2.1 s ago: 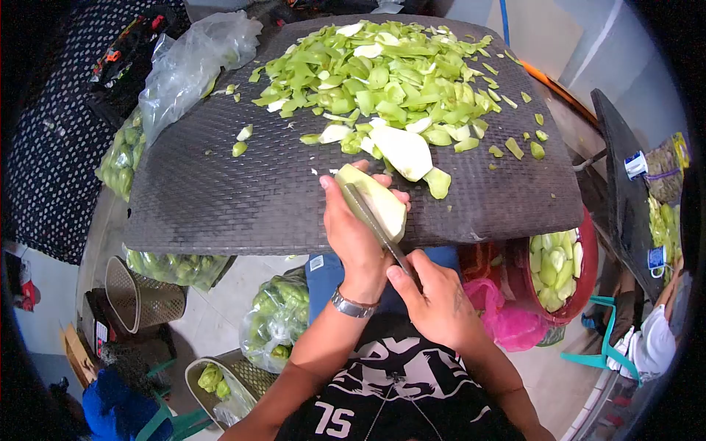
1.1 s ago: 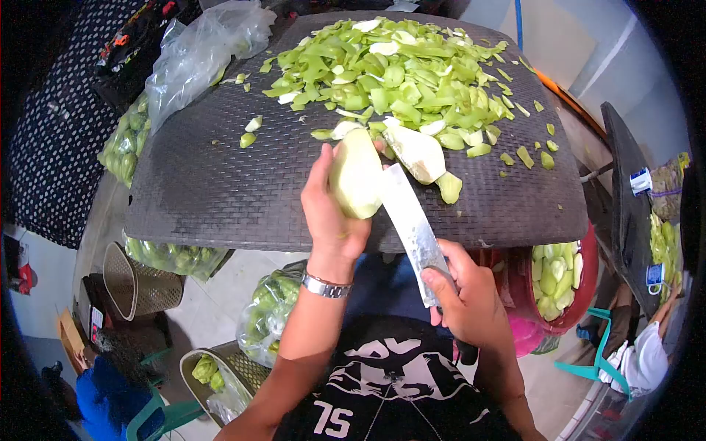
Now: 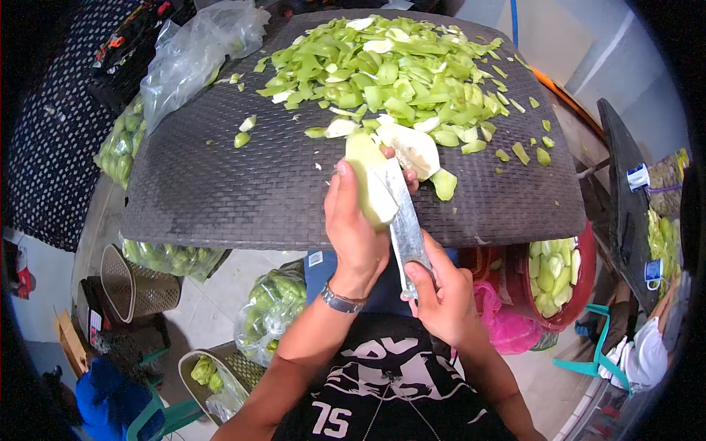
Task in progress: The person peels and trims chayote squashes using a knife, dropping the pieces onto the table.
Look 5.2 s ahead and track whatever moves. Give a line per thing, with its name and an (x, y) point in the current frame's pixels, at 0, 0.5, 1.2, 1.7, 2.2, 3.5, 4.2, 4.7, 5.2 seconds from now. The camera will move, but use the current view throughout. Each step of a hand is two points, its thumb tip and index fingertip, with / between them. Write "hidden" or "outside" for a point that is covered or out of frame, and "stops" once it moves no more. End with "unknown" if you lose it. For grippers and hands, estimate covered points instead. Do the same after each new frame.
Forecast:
large steel knife with dark handle: (411, 256) (429, 249) (422, 254) (419, 233) (422, 170) (484, 183) (488, 181) (503, 178) (466, 218)
peeled chayote half: (371, 180) (374, 186) (370, 186) (364, 154) (355, 119) hidden (550, 266) stops
peeled chayote half: (410, 150) (410, 150) (410, 150) (410, 150) (410, 150) (410, 150) (425, 131) (460, 135) (389, 157)
left hand: (334, 163)/(377, 145) (340, 164)/(380, 154) (335, 171)/(374, 153) (342, 130)/(375, 133) (330, 85)/(360, 90) (516, 292)/(518, 284) (445, 143)/(400, 140) (451, 149)/(442, 120) (345, 126)/(399, 112)
right hand: (411, 268)/(412, 232) (436, 262)/(430, 219) (423, 264)/(418, 231) (414, 231)/(401, 201) (416, 141)/(400, 140) (476, 169)/(471, 171) (483, 166)/(477, 169) (503, 161)/(495, 165) (467, 225)/(443, 204)

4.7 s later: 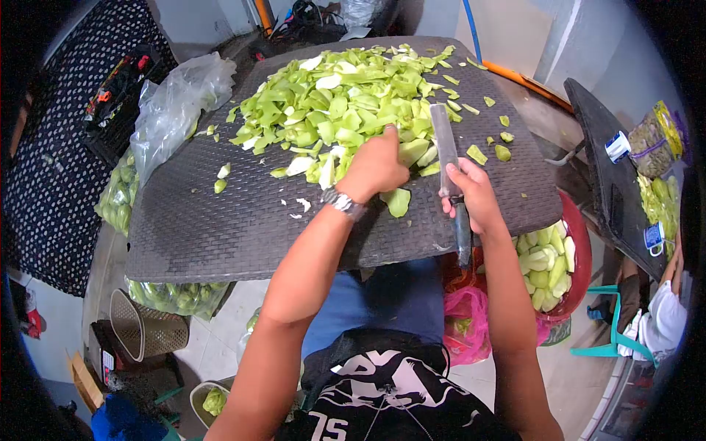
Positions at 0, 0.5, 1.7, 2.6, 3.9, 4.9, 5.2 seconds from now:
large steel knife with dark handle: (453, 183) (399, 227) (369, 273) (364, 262) (370, 277) (371, 269) (381, 270)
peeled chayote half: (404, 151) (325, 186) (306, 214) (320, 226) (300, 207) (311, 211) (321, 223)
left hand: (399, 166)/(388, 141) (287, 166)/(330, 144) (251, 190)/(308, 178) (278, 204)/(325, 193) (262, 186)/(291, 164) (284, 181)/(322, 161) (305, 185)/(342, 177)
right hand: (449, 166)/(443, 172) (398, 233)/(379, 218) (372, 293)/(376, 262) (367, 281)/(371, 266) (374, 291)/(375, 239) (381, 280)/(371, 229) (394, 281)/(378, 231)

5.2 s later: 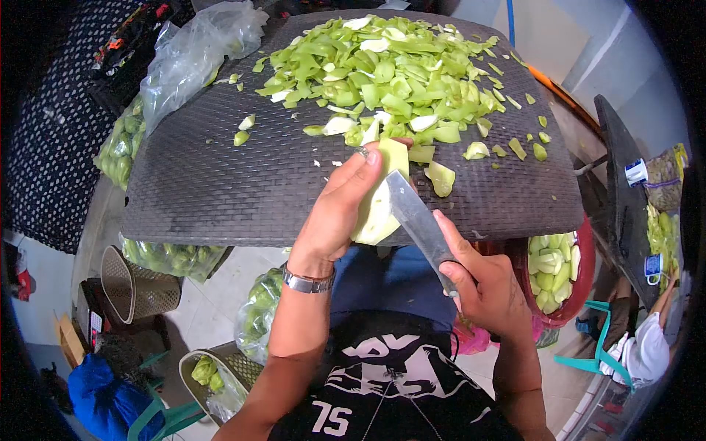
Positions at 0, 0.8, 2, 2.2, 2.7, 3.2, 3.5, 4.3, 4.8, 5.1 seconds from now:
large steel knife with dark handle: (438, 254) (423, 251) (426, 214) (423, 201) (399, 220) (394, 220) (390, 219) (417, 224) (411, 231) (412, 240)
peeled chayote half: (382, 193) (370, 179) (360, 152) (352, 149) (345, 155) (345, 164) stops
left hand: (373, 145)/(405, 144) (333, 151)/(372, 137) (328, 126)/(358, 125) (319, 125)/(345, 121) (298, 134)/(330, 117) (296, 144)/(327, 125) (296, 151)/(328, 129) (314, 136)/(339, 124) (309, 139)/(339, 124) (308, 139)/(339, 125)
right hand: (449, 266)/(442, 211) (427, 262)/(428, 213) (418, 182)/(405, 160) (416, 197)/(415, 155) (421, 251)/(399, 208) (416, 253)/(394, 208) (415, 248)/(392, 210) (410, 229)/(412, 190) (406, 241)/(412, 195) (410, 255)/(415, 210)

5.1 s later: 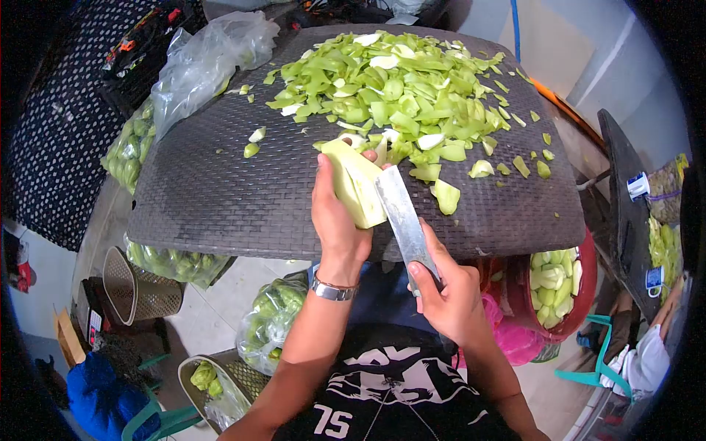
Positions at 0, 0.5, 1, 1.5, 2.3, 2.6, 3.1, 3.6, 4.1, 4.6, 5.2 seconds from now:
large steel knife with dark handle: (417, 257) (416, 255) (410, 256) (415, 229) (409, 215) (407, 226) (442, 163) (431, 244) (419, 264) (417, 269) (416, 259)
peeled chayote half: (356, 184) (360, 188) (369, 187) (372, 153) (358, 137) (361, 145) (348, 146) (355, 162) (356, 173) (354, 174) (363, 182)
left hand: (320, 157)/(350, 143) (325, 159)/(358, 144) (337, 160)/(375, 153) (354, 121)/(384, 133) (329, 110)/(357, 109) (330, 120)/(364, 121) (342, 142)/(355, 131) (320, 135)/(347, 120) (321, 145)/(348, 123) (333, 149)/(339, 126) (336, 154)/(364, 136)
right hand: (415, 271)/(421, 228) (414, 267)/(420, 220) (406, 269)/(412, 226) (408, 224)/(404, 189) (401, 213)/(400, 178) (397, 224)/(394, 191) (444, 175)/(444, 142) (427, 254)/(432, 204) (418, 278)/(424, 228) (418, 283)/(427, 231) (415, 274)/(420, 224)

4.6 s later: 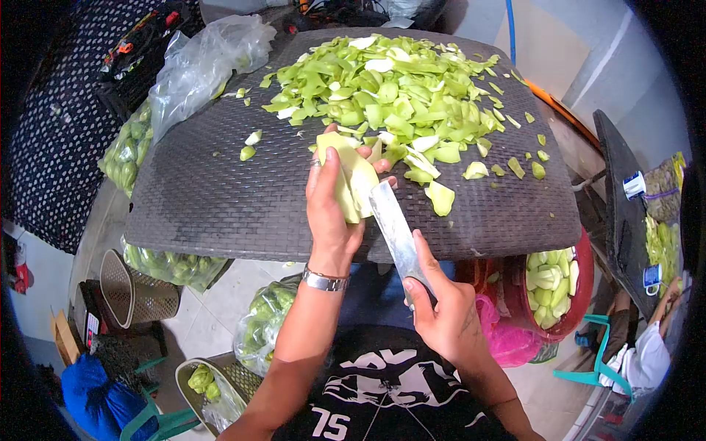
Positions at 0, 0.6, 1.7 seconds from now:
large steel knife with dark handle: (411, 270) (410, 260) (439, 210)
peeled chayote half: (349, 176) (358, 184) (342, 160)
left hand: (327, 151)/(334, 129) (330, 156)/(358, 139) (319, 139)/(339, 129)
right hand: (413, 284)/(421, 232) (409, 275)/(414, 225) (435, 218)/(434, 174)

